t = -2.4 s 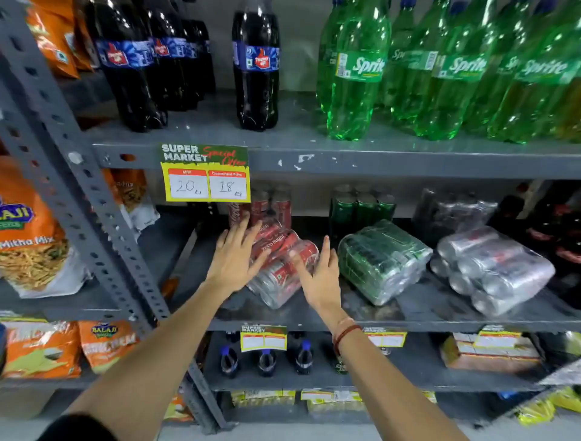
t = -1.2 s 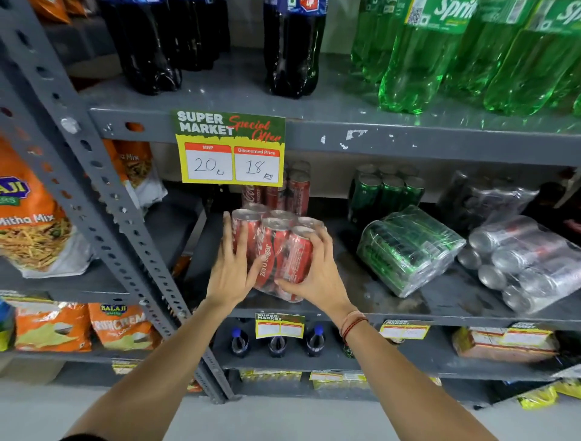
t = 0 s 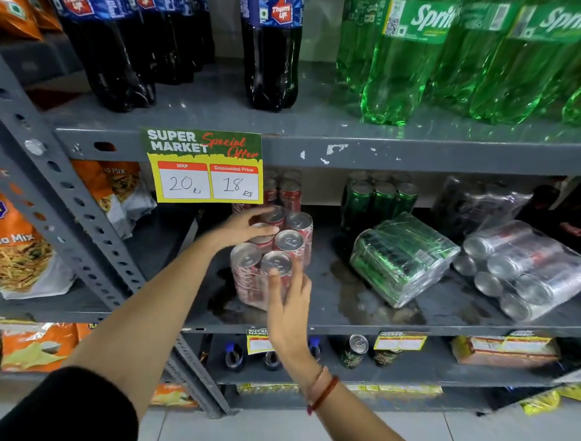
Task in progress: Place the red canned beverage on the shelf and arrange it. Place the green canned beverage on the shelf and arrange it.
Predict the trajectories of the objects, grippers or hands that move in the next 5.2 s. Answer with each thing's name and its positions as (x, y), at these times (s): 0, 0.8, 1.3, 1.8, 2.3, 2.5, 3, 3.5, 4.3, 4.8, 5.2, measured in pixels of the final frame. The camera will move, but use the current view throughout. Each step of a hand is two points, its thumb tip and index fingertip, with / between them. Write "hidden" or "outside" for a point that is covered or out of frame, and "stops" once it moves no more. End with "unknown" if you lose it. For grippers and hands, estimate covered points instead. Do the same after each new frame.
shrink-wrapped six-pack of red Coca-Cola cans: (271, 257) (265, 259) (259, 259) stops
shrink-wrapped six-pack of green cans: (403, 259) (403, 259) (403, 259) (403, 259) (405, 258) (405, 258) (423, 251) (425, 259) (415, 261) (410, 264) (409, 261)
left hand: (278, 231)/(275, 210) (261, 277)/(246, 223) (243, 277)/(248, 220) (320, 251)/(304, 201) (433, 256)/(349, 239) (429, 258)/(347, 240) (423, 286)/(375, 221) (410, 293)/(377, 239) (375, 267)/(387, 217) (376, 250)/(361, 219) (448, 278)/(397, 241)
right hand: (273, 272)/(293, 252) (279, 239)/(280, 220) (267, 253)/(284, 232) (375, 238)/(391, 220) (419, 245)/(423, 224) (418, 245)/(416, 228) (430, 271)/(462, 225) (436, 286)/(465, 230) (394, 281)/(425, 236) (439, 221)/(436, 208) (401, 227)/(388, 214)

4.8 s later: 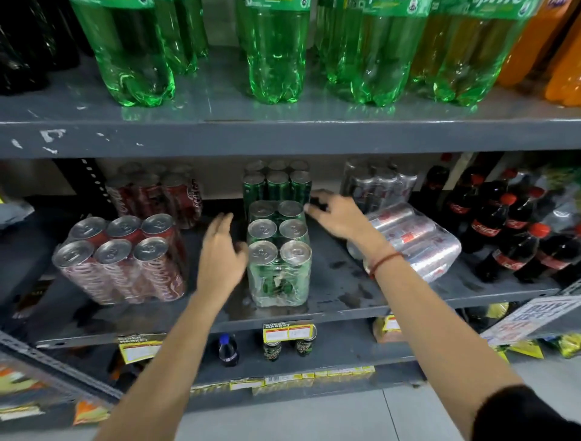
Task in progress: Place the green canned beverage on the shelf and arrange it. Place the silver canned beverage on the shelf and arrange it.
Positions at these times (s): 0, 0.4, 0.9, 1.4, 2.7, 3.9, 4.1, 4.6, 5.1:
left hand: (240, 243)/(226, 212) (315, 265)/(269, 231) (256, 261)/(266, 209) (321, 240)/(317, 185) (399, 281)/(375, 209) (359, 220)/(403, 208) (378, 233)/(399, 199) (404, 261)/(395, 203) (401, 275)/(403, 218)
right hand: (303, 208)/(309, 195) (278, 216)/(271, 204) (288, 256)/(308, 221) (387, 230)/(414, 211) (412, 255)/(424, 232) (403, 252)/(411, 236) (424, 242)/(452, 212) (423, 255)/(422, 205) (432, 270)/(430, 220)

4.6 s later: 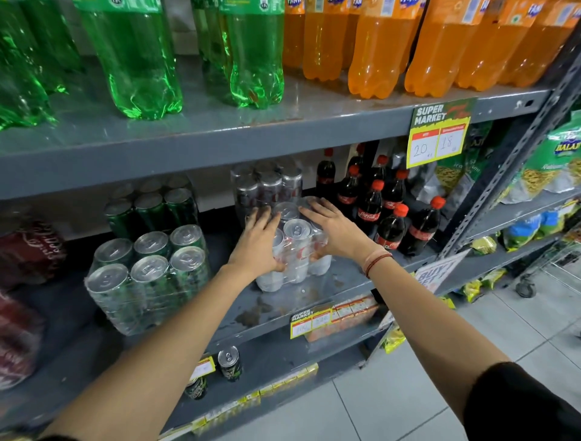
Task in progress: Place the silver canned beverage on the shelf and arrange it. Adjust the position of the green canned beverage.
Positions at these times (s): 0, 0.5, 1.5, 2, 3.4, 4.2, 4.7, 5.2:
shrink-wrapped six-pack of green cans: (150, 277) (150, 277) (150, 277) (150, 277) (157, 298) (157, 305) (158, 309) (163, 309)
shrink-wrapped six-pack of silver Diet Coke cans: (292, 246) (296, 257) (299, 260) (301, 260) (313, 255) stops
left hand: (291, 266)/(274, 208) (288, 281)/(280, 223) (290, 291)/(281, 229) (293, 291)/(283, 230) (149, 336)/(133, 257) (143, 346)/(129, 266) (139, 351)/(128, 272) (140, 349)/(130, 272)
right hand: (312, 254)/(303, 205) (319, 269)/(309, 219) (323, 276)/(313, 222) (326, 277)/(315, 223) (170, 327)/(155, 255) (170, 333)/(155, 260) (168, 340)/(155, 265) (167, 342)/(154, 264)

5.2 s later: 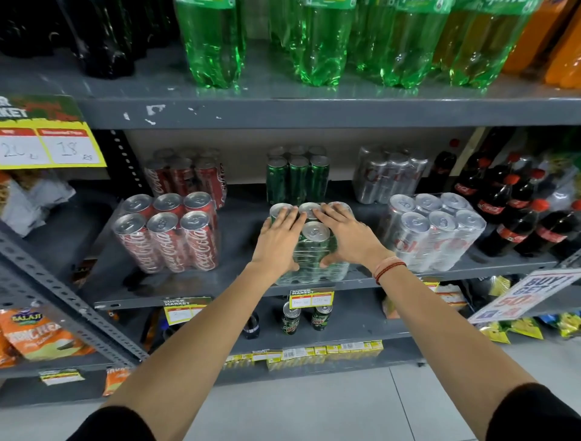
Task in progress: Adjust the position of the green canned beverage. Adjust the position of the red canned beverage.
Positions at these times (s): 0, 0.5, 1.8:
shrink-wrapped six-pack of red Coca-Cola cans: (169, 232) (169, 232) (181, 248)
left hand: (299, 265)/(303, 207) (163, 252)/(108, 207) (150, 278)/(126, 229)
right hand: (320, 265)/(317, 206) (193, 265)/(222, 204) (165, 272)/(193, 219)

